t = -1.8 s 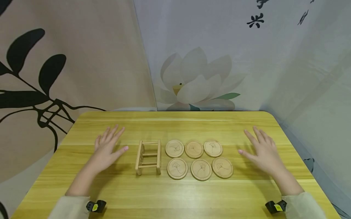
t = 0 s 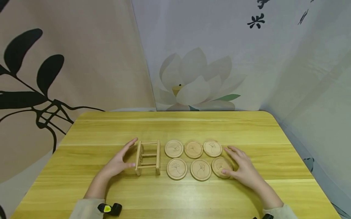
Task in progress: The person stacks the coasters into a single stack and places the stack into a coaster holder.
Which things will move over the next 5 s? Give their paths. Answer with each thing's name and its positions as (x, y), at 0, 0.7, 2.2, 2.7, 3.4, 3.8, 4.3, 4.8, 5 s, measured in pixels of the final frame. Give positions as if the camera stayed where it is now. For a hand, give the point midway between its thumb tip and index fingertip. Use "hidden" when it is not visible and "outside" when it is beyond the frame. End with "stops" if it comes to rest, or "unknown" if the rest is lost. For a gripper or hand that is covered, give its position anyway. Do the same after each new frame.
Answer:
round wooden coaster: (222, 167) (222, 167) (223, 168) (222, 168) (223, 167) (222, 166) (217, 168) (209, 169) (206, 169)
right hand: (220, 159) (217, 164) (215, 168) (216, 168) (216, 167) (215, 166) (210, 168) (203, 169) (200, 170)

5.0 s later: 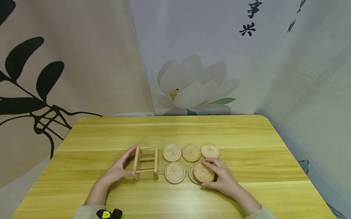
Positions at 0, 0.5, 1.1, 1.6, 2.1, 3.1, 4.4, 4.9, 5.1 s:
right hand: (198, 173) (194, 174) (193, 174) (193, 173) (192, 172) (175, 171) (168, 174) stops

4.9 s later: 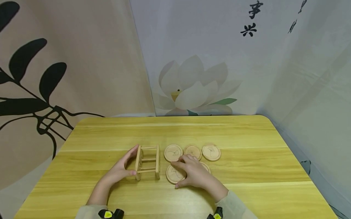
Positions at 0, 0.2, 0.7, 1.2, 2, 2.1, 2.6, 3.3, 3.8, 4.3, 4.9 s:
round wooden coaster: (177, 173) (177, 174) (177, 173) (177, 173) (179, 170) (180, 170) (186, 169) (196, 169) (201, 169) stops
right hand: (170, 174) (170, 174) (170, 174) (169, 174) (172, 171) (173, 171) (179, 170) (189, 170) (194, 169) (197, 171) (195, 173)

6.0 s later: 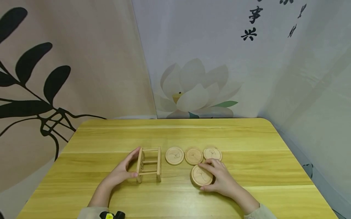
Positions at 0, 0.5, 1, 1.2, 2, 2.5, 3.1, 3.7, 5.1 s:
round wooden coaster: (212, 155) (212, 155) (212, 155) (212, 155) (212, 155) (212, 155) (213, 155) (214, 155) (209, 167)
right hand: (195, 176) (203, 166) (210, 159) (211, 157) (211, 154) (209, 155) (209, 155) (210, 154) (206, 168)

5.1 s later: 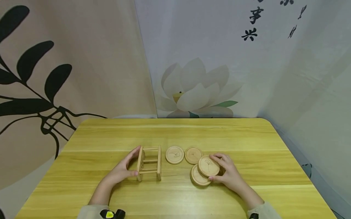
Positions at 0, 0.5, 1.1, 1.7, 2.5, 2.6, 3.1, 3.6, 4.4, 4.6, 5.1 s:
round wooden coaster: (209, 166) (205, 170) (204, 173) stops
right hand: (206, 167) (203, 171) (201, 174) (199, 175) (200, 172) (201, 169) (206, 157) (204, 151) (196, 151) (195, 152) (194, 154)

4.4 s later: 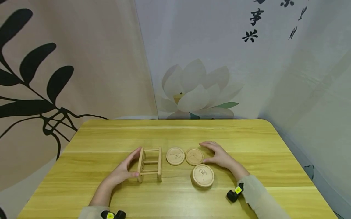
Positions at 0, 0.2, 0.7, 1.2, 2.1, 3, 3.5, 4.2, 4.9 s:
round wooden coaster: (195, 157) (195, 157) (195, 157) (195, 157) (196, 155) (197, 152) (199, 150) (202, 153) (203, 162)
right hand: (197, 152) (196, 154) (194, 155) (194, 156) (194, 155) (196, 152) (198, 150) (201, 153) (202, 162)

